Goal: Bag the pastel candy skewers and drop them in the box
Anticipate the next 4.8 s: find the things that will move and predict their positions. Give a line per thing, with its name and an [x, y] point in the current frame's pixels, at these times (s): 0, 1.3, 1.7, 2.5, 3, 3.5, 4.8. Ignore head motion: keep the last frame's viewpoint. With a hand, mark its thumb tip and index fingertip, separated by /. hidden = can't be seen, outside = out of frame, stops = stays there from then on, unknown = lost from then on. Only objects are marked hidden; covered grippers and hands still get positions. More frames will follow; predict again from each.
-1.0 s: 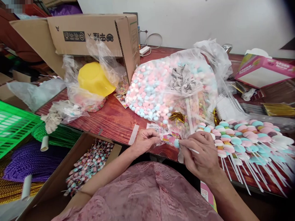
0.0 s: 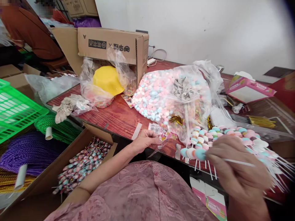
pastel candy skewer: [198, 154] [207, 136] [200, 136] [201, 137] [194, 130] [189, 131] [180, 130]
clear printed candy sleeve: [161, 142] [166, 141] [169, 141] [168, 139] [167, 137] [165, 138] [167, 140]
left hand: [164, 142]/[159, 143] [163, 143]/[157, 143] [168, 142]/[163, 143] [165, 139]/[163, 140] [165, 138]/[162, 140] [167, 137]/[162, 140] [173, 150]/[174, 141]
right hand: [209, 155]/[206, 158] [227, 142]/[220, 144] [228, 143]/[220, 141] [230, 141]/[224, 140] [218, 127]/[214, 129] [212, 135]/[205, 133] [197, 123]/[195, 126]

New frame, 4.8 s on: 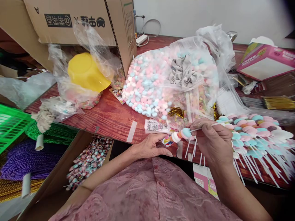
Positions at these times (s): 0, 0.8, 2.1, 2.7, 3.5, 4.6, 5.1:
pastel candy skewer: [180, 135] [173, 134] [179, 129] [178, 133] [167, 139] [170, 144] [166, 141]
clear printed candy sleeve: [165, 142] [166, 140] hidden [164, 141] [159, 154] [158, 156] [158, 146]
left hand: [173, 156]/[174, 143] [183, 154]/[174, 147] unknown
right hand: [204, 126]/[200, 129] [182, 118]/[181, 119] [194, 112]/[195, 117] [191, 118]/[193, 124] [172, 126]/[176, 133] [177, 127]/[178, 131] [181, 132]/[180, 137]

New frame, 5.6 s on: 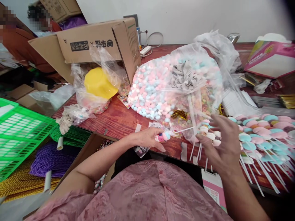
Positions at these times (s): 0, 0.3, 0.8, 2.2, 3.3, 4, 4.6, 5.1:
pastel candy skewer: [162, 137] [163, 142] [170, 124] [156, 135] [151, 137] [152, 136] [150, 135] [155, 126]
clear printed candy sleeve: [159, 138] [161, 142] [168, 120] [151, 129] [148, 133] [148, 132] [147, 132] [154, 124]
left hand: [167, 153]/[164, 144] [157, 146]/[160, 144] [158, 131]/[159, 132] [153, 124]/[157, 130] [150, 119]/[147, 128] [144, 119]/[146, 127] [145, 118]/[147, 128] [147, 120]/[153, 119]
right hand: [193, 134]/[193, 122] [173, 145]/[170, 151] [175, 136]/[172, 142] [167, 145]/[163, 146] [162, 146]/[160, 152] [161, 140]/[163, 149] [161, 144]/[158, 146] [159, 136]/[162, 147]

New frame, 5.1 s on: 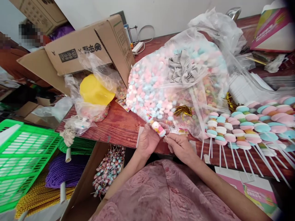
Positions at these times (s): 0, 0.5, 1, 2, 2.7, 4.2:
pastel candy skewer: [158, 128] [157, 134] [155, 135] [149, 131] [168, 140] [168, 147]
clear printed candy sleeve: [156, 126] [153, 131] [152, 133] [145, 129] [168, 137] [168, 147]
left hand: [148, 123]/[155, 121] [144, 115]/[148, 126] [149, 118]/[152, 128] [155, 123]/[158, 136] [183, 156]/[170, 168] [165, 149]/[158, 156]
right hand: [164, 138]/[169, 149] [173, 140]/[169, 140] [169, 142]/[166, 143] [163, 141]/[161, 145] [167, 139]/[165, 141] [174, 145]/[164, 142]

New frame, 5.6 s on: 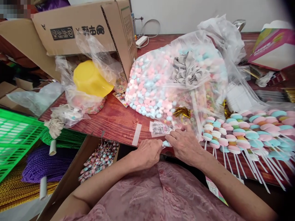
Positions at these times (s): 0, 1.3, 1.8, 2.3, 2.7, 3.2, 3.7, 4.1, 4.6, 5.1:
pastel candy skewer: [167, 144] [164, 147] [166, 151] [168, 152] [171, 147] [161, 123] [159, 121] [151, 123] [151, 116] [155, 113]
clear printed candy sleeve: [168, 144] [165, 147] [166, 151] [169, 152] [172, 147] [162, 120] [161, 119] [153, 119] [152, 113] [156, 110]
gold twist tie: hidden hidden hidden hidden hidden hidden hidden hidden [183, 111] [170, 116]
left hand: [160, 147]/[159, 152] [158, 151]/[158, 152] [168, 153]/[163, 159] [162, 155]/[159, 160] [159, 147]/[167, 146] [157, 131]/[155, 136] [155, 134]/[155, 137] [148, 134]/[148, 138] [149, 128]/[150, 132] [154, 122]/[154, 128]
right hand: [173, 140]/[169, 141] [170, 147]/[169, 149] [170, 148]/[164, 146] [169, 152]/[170, 155] [169, 146]/[170, 151] [199, 120]/[194, 123] [190, 118]/[189, 123] [185, 114]/[184, 118] [182, 112]/[185, 114] [169, 117]/[169, 117]

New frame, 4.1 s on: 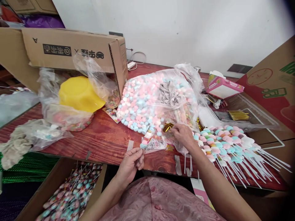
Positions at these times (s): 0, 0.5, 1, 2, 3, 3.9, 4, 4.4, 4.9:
pastel candy skewer: [146, 139] [146, 133] [149, 130] [153, 134] [180, 179] [158, 125] [175, 165] [163, 137] [145, 164]
clear printed candy sleeve: [148, 136] [147, 129] [150, 127] [154, 131] [187, 182] [157, 120] [178, 172] [163, 135] [144, 164]
gold twist tie: hidden [171, 127] [163, 132] [149, 144] [162, 162] [164, 139] [164, 139] [163, 136] [151, 163]
left hand: [144, 150]/[143, 155] [145, 145]/[145, 148] [149, 139]/[148, 144] [148, 142]/[147, 151] [165, 165]/[161, 167] [177, 163]/[175, 160] [170, 145]/[171, 137] [169, 149]/[169, 138] [136, 166]/[141, 165]
right hand: [173, 130]/[171, 133] [171, 128]/[173, 130] [163, 133]/[163, 134] [153, 144]/[143, 141] unknown

